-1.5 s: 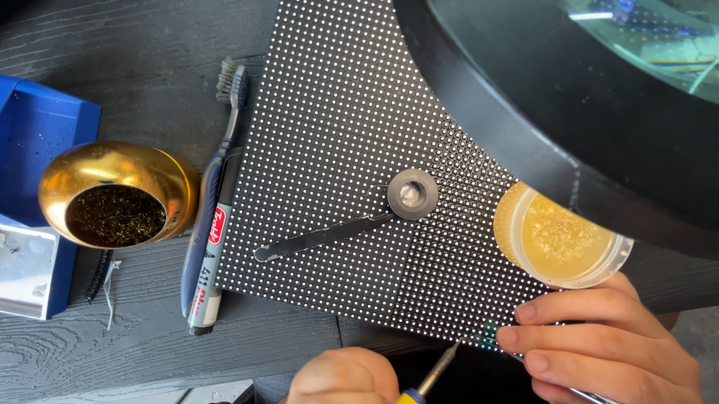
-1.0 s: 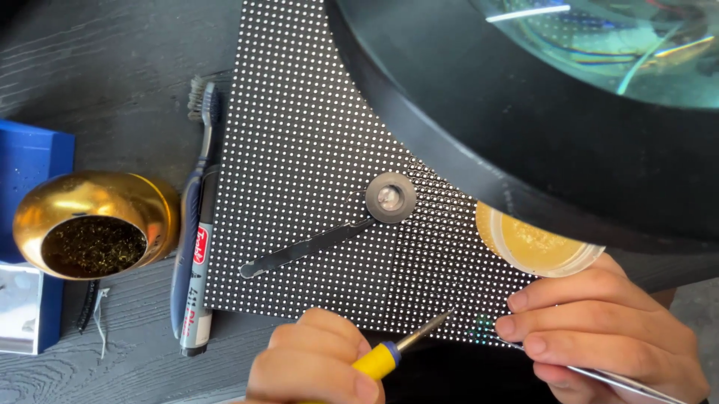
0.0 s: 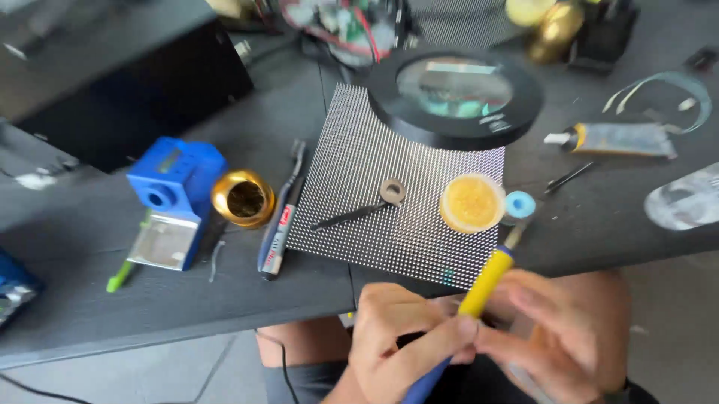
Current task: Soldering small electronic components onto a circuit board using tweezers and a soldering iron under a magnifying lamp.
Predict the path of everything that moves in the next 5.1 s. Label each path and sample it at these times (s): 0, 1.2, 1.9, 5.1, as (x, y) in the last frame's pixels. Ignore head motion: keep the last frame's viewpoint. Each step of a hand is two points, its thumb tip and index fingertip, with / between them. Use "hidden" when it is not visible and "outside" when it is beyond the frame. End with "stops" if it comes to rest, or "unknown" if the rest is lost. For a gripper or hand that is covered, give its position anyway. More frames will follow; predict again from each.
yellow and blue soldering iron: (481, 292) (699, 358) (510, 347) (474, 370)
silver metal tweezers: (526, 382) (416, 273) (425, 225) (448, 228)
left hand: (461, 349)/(464, 319) (475, 276)/(460, 255) (469, 226)/(464, 227) (472, 216)/(457, 233)
right hand: (478, 343)/(511, 309) (640, 403)/(644, 395) (515, 367)/(503, 369) (496, 378)/(470, 361)

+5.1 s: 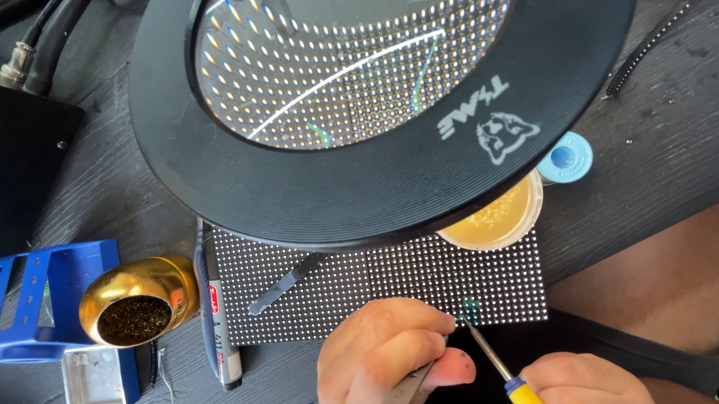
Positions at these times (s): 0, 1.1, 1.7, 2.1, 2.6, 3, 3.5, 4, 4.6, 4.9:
silver metal tweezers: (411, 383) (418, 386) (422, 388) (423, 390) (424, 392) (426, 395) (429, 397) (430, 400) stops
left hand: (455, 362)/(438, 346) (462, 362)/(444, 346) (464, 365)/(444, 345) (467, 364)/(447, 347) (466, 366)/(447, 349) (470, 370)/(450, 352) (474, 363)/(454, 355) (474, 365)/(454, 355) (476, 372)/(453, 357) (475, 373)/(454, 360)

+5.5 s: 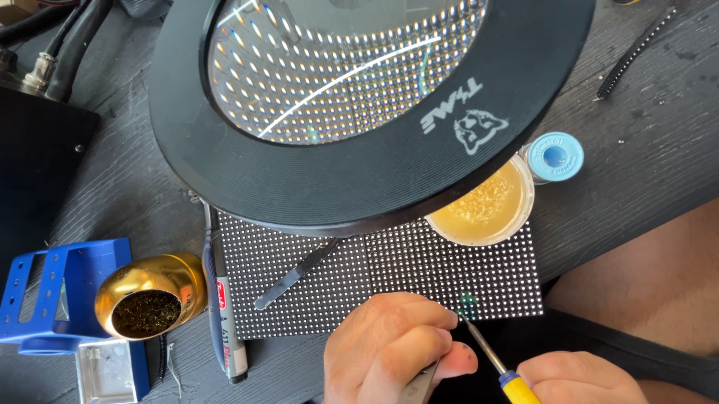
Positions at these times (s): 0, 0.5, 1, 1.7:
right hand: (542, 396)/(510, 392) (532, 400)/(515, 398) (526, 403)/(514, 397) outside/(516, 385)

